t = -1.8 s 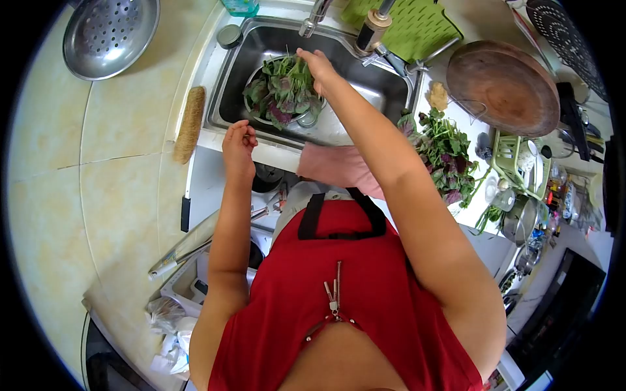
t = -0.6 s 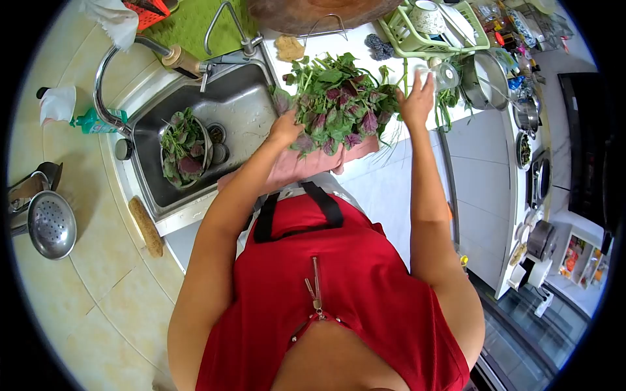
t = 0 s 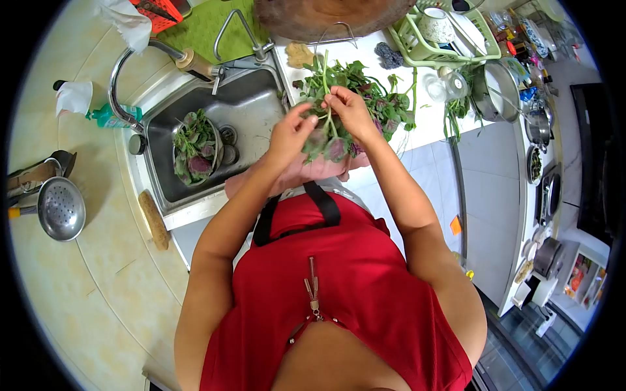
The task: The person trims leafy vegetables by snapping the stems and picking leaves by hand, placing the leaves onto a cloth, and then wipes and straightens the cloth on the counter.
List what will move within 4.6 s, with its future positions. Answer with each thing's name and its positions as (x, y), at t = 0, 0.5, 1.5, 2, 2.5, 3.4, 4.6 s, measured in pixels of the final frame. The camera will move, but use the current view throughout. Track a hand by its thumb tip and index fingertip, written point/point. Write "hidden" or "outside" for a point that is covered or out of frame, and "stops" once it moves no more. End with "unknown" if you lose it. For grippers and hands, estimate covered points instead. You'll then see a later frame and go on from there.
bunch of picked amaranth leaves: hidden hidden hidden hidden (319, 149) (381, 122) (329, 152)
leafy amaranth stalk: (329, 117) (315, 122) (301, 104) (292, 104) (292, 107) (277, 132) hidden
left hand: (313, 123)/(310, 111) (292, 84)/(293, 87) (286, 78)/(293, 84) (280, 81)/(287, 88) (270, 85)/(279, 89) (271, 98)/(277, 104) (308, 96)/(317, 102)
right hand: (325, 98)/(324, 99) (338, 93)/(342, 84) (308, 114)/(314, 97) (308, 117)/(302, 100) (306, 119)/(307, 114) (356, 97)/(366, 92) (314, 116)/(314, 110)

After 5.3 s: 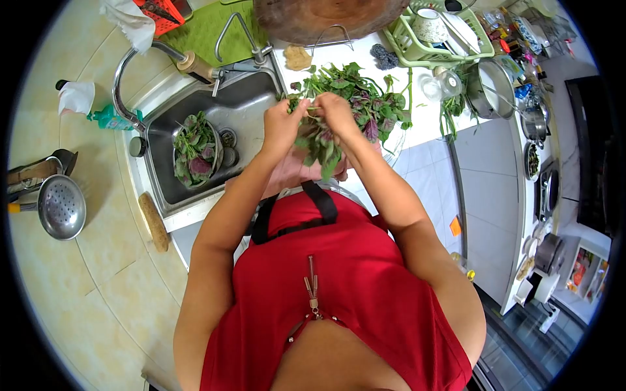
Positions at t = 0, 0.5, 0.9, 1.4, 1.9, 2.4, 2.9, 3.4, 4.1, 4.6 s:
bunch of picked amaranth leaves: (323, 145) (331, 146) (333, 149) (379, 159) (369, 144) (355, 138) (364, 144) (353, 143) (350, 148) (343, 142)
leafy amaranth stalk: (311, 114) (306, 114) (312, 110) (358, 61) hidden hidden hidden hidden hidden hidden
left hand: (305, 102)/(303, 109) (296, 100)/(300, 106) (307, 100)/(306, 112) (375, 64)/(357, 72) (391, 61)/(385, 60) (311, 84)/(315, 94) (313, 89)/(313, 94) (319, 95)/(321, 98) (330, 99)/(328, 104) (325, 95)/(325, 103)
right hand: (322, 97)/(314, 104) (310, 116)/(308, 115) (321, 105)/(322, 105) (383, 123)/(380, 130) (348, 110)/(356, 100) (338, 110)/(340, 106) (351, 120)/(363, 107) (324, 105)/(320, 104) (325, 106)/(319, 110) (329, 104)/(324, 112)

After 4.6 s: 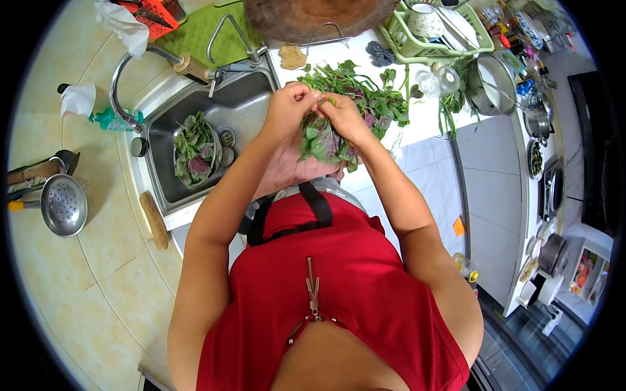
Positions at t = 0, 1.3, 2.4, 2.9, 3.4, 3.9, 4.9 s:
bunch of picked amaranth leaves: (333, 140) (358, 122) (378, 98) (365, 122) (350, 123) (344, 118) (354, 109)
pile of green and purple amaranth: (356, 98) (333, 106) (328, 113) stops
leafy amaranth stalk: hidden hidden (325, 81) (326, 96) (312, 95) (318, 92) (273, 82)
left hand: (314, 93)/(314, 100) (284, 96)/(286, 102) (294, 81)/(298, 80) (303, 97)/(305, 95) (299, 97)/(296, 94) (304, 90)/(300, 86) (285, 78)/(285, 81)
right hand: (318, 102)/(313, 110) (348, 100)/(346, 88) (400, 83)/(391, 60) (345, 84)/(336, 75) (326, 94)/(319, 90) (329, 82)/(327, 86) (363, 64)/(354, 68)

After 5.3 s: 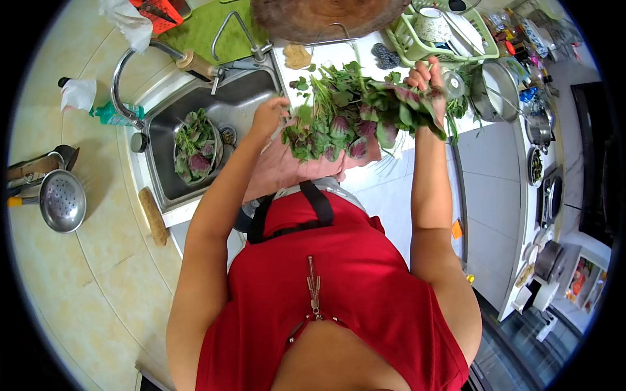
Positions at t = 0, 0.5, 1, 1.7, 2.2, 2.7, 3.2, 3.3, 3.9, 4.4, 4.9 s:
bunch of picked amaranth leaves: (403, 106) (380, 130) (388, 125) (404, 123) (353, 136) (372, 126) (349, 135) (388, 124) (411, 142) (405, 161) (341, 149)
leafy amaranth stalk: hidden (331, 91) (335, 84) (339, 89) (330, 88) (331, 89) (330, 90) (336, 91) (367, 69) hidden hidden
leafy amaranth stalk: hidden hidden hidden hidden hidden hidden hidden hidden hidden (301, 139) (315, 120)
left hand: (282, 108)/(289, 101) (313, 96)/(314, 92) (307, 92)/(307, 79) (312, 85)/(311, 82) (314, 85)/(311, 80) (316, 90)/(311, 88) (316, 87)/(312, 85) (322, 95)/(316, 93) (355, 79)/(349, 74) (306, 124)/(289, 115) (307, 143)/(306, 131)
right hand: (441, 65)/(432, 60) (375, 88)/(368, 87) (363, 97)/(366, 92) (362, 90)/(360, 85) (334, 98)/(340, 95) (345, 96)/(345, 90) (346, 101)/(345, 99) (353, 97)/(352, 92) (436, 105)/(429, 109) (410, 125)/(407, 122) (324, 112)/(317, 109)

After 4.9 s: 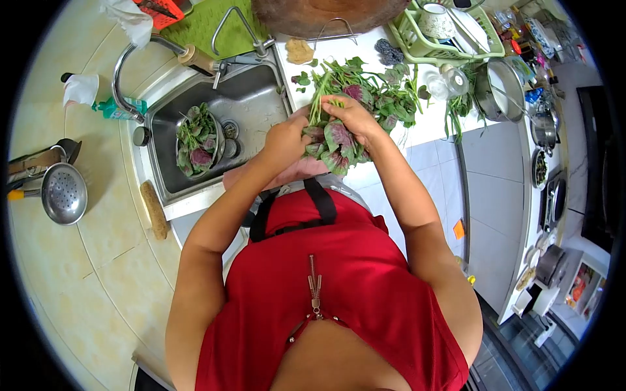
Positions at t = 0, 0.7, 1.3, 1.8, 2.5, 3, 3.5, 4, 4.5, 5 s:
bunch of picked amaranth leaves: (340, 145) (334, 145) (335, 143) (340, 140) (394, 159) (365, 154) (368, 149) (408, 134) (415, 121) (390, 117)
leafy amaranth stalk: (315, 115) (311, 109) (317, 102) (328, 97) hidden hidden hidden hidden hidden hidden
leafy amaranth stalk: hidden hidden hidden hidden hidden hidden hidden (357, 86) (354, 52) (347, 72)
left hand: (307, 138)/(305, 126) (309, 88)/(311, 88) (313, 81)/(309, 85) (332, 88)/(329, 93) (368, 65)/(362, 57) (348, 124)/(352, 120) (300, 97)/(314, 76) (321, 85)/(320, 79) (309, 62)/(314, 66) (323, 73)/(323, 73)
right hand: (324, 106)/(317, 104) (314, 101)/(304, 96) (324, 93)/(314, 95) (338, 100)/(329, 100) (406, 125)/(399, 113) (360, 121)/(360, 123) (363, 111)/(365, 111) (414, 94)/(414, 91) (416, 77)/(418, 70) (365, 72)/(358, 62)

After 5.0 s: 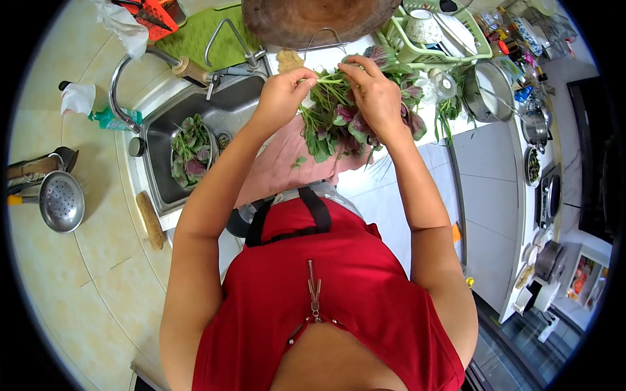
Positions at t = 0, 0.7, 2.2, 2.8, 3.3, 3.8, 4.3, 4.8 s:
bunch of picked amaranth leaves: (377, 122) (354, 140) (401, 146) (389, 151) (356, 140) (359, 139) (350, 132) (397, 151)
leafy amaranth stalk: (335, 80) (322, 96) hidden hidden hidden hidden hidden hidden
leafy amaranth stalk: hidden hidden (358, 90) (358, 97) (338, 88) (334, 86) (344, 81) (328, 48)
left hand: (311, 82)/(311, 82) (308, 86)/(309, 83) (344, 82)/(348, 65) (341, 88)/(338, 91) (326, 83)/(328, 89) (314, 76)/(312, 79) (334, 84)/(329, 82) (322, 51)/(320, 46)
right hand: (352, 80)/(344, 71) (334, 96)/(328, 102) (423, 113)/(415, 102) (375, 113)/(372, 105) (344, 95)/(343, 89) (347, 101)/(347, 99) (357, 84)/(352, 85) (399, 111)/(393, 107)

